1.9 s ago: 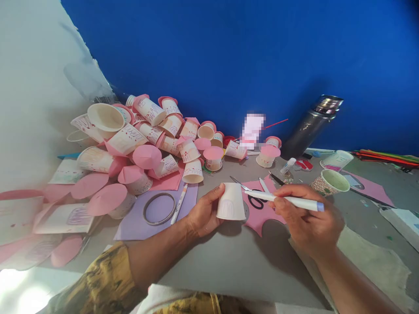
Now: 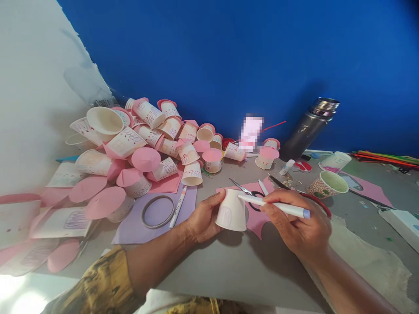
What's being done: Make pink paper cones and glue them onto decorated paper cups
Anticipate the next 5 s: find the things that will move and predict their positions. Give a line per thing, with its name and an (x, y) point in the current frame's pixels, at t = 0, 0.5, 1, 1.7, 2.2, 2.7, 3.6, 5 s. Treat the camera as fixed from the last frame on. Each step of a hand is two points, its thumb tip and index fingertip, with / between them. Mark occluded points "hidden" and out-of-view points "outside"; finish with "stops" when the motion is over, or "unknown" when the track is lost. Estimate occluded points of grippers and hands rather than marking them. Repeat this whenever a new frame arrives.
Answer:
white marker with purple end: (274, 205) (281, 205) (279, 211) (280, 213) (281, 210) (281, 213) (279, 213) (292, 205)
right hand: (267, 204)/(265, 203) (274, 202)/(272, 203) (271, 208)/(269, 212) (270, 209)/(269, 213) (273, 206)/(272, 210) (271, 209)/(268, 211) (270, 209)/(267, 214) (279, 205)/(277, 200)

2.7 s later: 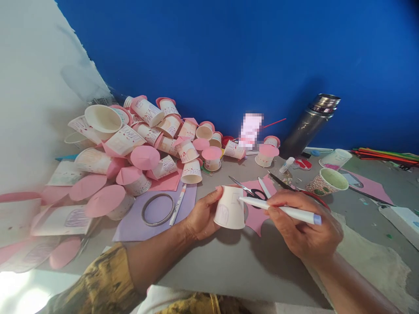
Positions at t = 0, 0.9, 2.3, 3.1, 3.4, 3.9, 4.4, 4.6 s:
white paper cup with purple drawings: (230, 208) (230, 208) (232, 207) (257, 201) (259, 215) (238, 184) (224, 176) (224, 174)
white marker with purple end: (280, 209) (278, 210) (291, 201) hidden hidden (295, 178) (281, 179) (274, 180)
left hand: (223, 185)/(241, 191) (223, 185)/(240, 189) (225, 185)/(239, 188) (236, 203)/(245, 192) (249, 227)/(254, 203) (234, 189)/(239, 187) (229, 183)/(225, 177) (228, 181)/(227, 178)
right hand: (270, 206)/(267, 208) (269, 206)/(266, 211) (278, 202)/(276, 197) (272, 182)/(263, 185) (262, 191)/(256, 194) (291, 181)/(286, 176) (280, 175)/(271, 177) (272, 170)/(270, 179)

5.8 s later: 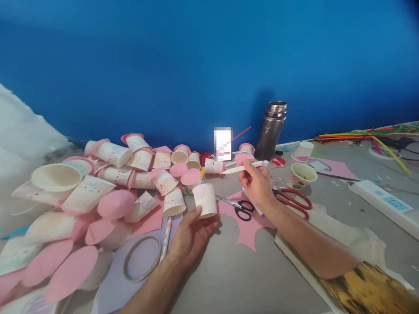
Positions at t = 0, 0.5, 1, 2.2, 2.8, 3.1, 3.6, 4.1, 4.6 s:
white marker with purple end: (245, 167) (246, 194) (243, 204) (243, 203) (242, 207) (245, 204) (245, 203) (248, 202) (247, 208)
left hand: (205, 207)/(209, 206) (206, 211)/(209, 200) (205, 210)/(210, 204) (209, 212)/(214, 206) (206, 212)/(213, 207) (207, 211)/(214, 206) (207, 212)/(217, 209) stops
right hand: (245, 157)/(242, 167) (242, 192)/(242, 196) (237, 204)/(235, 204) (238, 204)/(236, 204) (236, 207)/(235, 210) (238, 204)/(237, 205) (239, 203)/(238, 205) (242, 201)/(240, 204) (240, 206)/(239, 211)

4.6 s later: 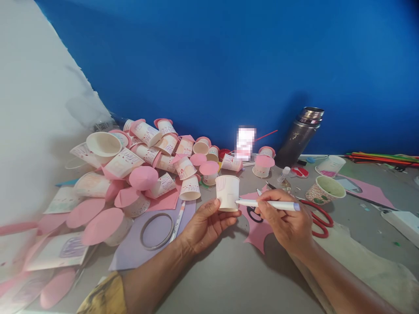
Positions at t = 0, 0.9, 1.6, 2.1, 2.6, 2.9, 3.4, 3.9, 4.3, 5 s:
left hand: (222, 199)/(233, 202) (223, 201)/(232, 203) (223, 201)/(232, 202) (223, 202)/(233, 201) (228, 206)/(236, 202) stops

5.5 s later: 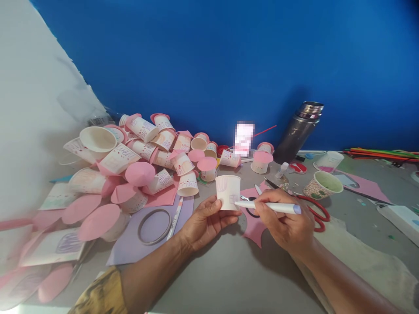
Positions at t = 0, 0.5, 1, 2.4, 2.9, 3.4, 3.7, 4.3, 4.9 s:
white paper cup with purple drawings: (228, 193) (229, 193) (231, 195) (230, 196) (240, 209) (227, 204) stops
white marker with purple end: (268, 206) (269, 204) (279, 186) (277, 187) (264, 192) (278, 202) (267, 211) (263, 215) (262, 215)
left hand: (224, 201)/(233, 199) (225, 201)/(234, 199) (225, 200)/(234, 199) (231, 208)/(220, 195) (237, 218)/(235, 203) (225, 202)/(235, 201) (224, 201)/(233, 198) (224, 203)/(233, 197) (227, 204)/(235, 198)
right hand: (259, 201)/(257, 208) (262, 199)/(259, 206) (273, 187)/(265, 180) (266, 188)/(259, 180) (252, 193)/(250, 191) (261, 201)/(256, 198) (252, 209)/(250, 212) (250, 213)/(247, 216) (251, 212)/(245, 218)

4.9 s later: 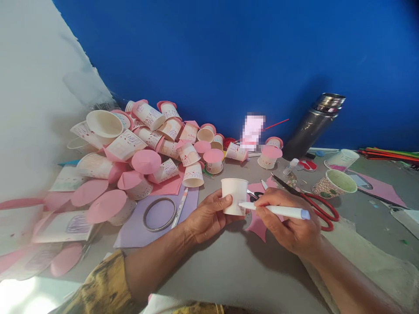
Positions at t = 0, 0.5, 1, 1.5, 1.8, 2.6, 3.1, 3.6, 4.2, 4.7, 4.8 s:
white paper cup with purple drawings: (234, 196) (234, 197) (235, 198) (237, 199) (236, 198) (236, 198) (236, 197) (236, 197) (237, 205) (250, 183) (249, 180)
white marker with purple end: (274, 209) (272, 213) (275, 210) (277, 207) (282, 205) (274, 211) (287, 206) (277, 211) (271, 191) (288, 178) (288, 178)
left hand: (234, 197)/(242, 191) (235, 196)/(242, 192) (235, 198)/(243, 192) (234, 198)/(244, 193) (232, 196)/(244, 195) (233, 196)/(243, 196) (232, 195)/(244, 194) (231, 195)/(243, 194) (225, 193)/(251, 207) (240, 202)/(232, 196) (241, 204)/(233, 198)
right hand: (261, 206)/(255, 211) (259, 210)/(255, 216) (261, 205)/(256, 211) (264, 203)/(262, 207) (266, 199)/(264, 205) (261, 207)/(259, 214) (270, 200)/(268, 207) (263, 205)/(259, 213) (260, 192)/(256, 185) (274, 174)/(274, 172) (274, 175)/(272, 173)

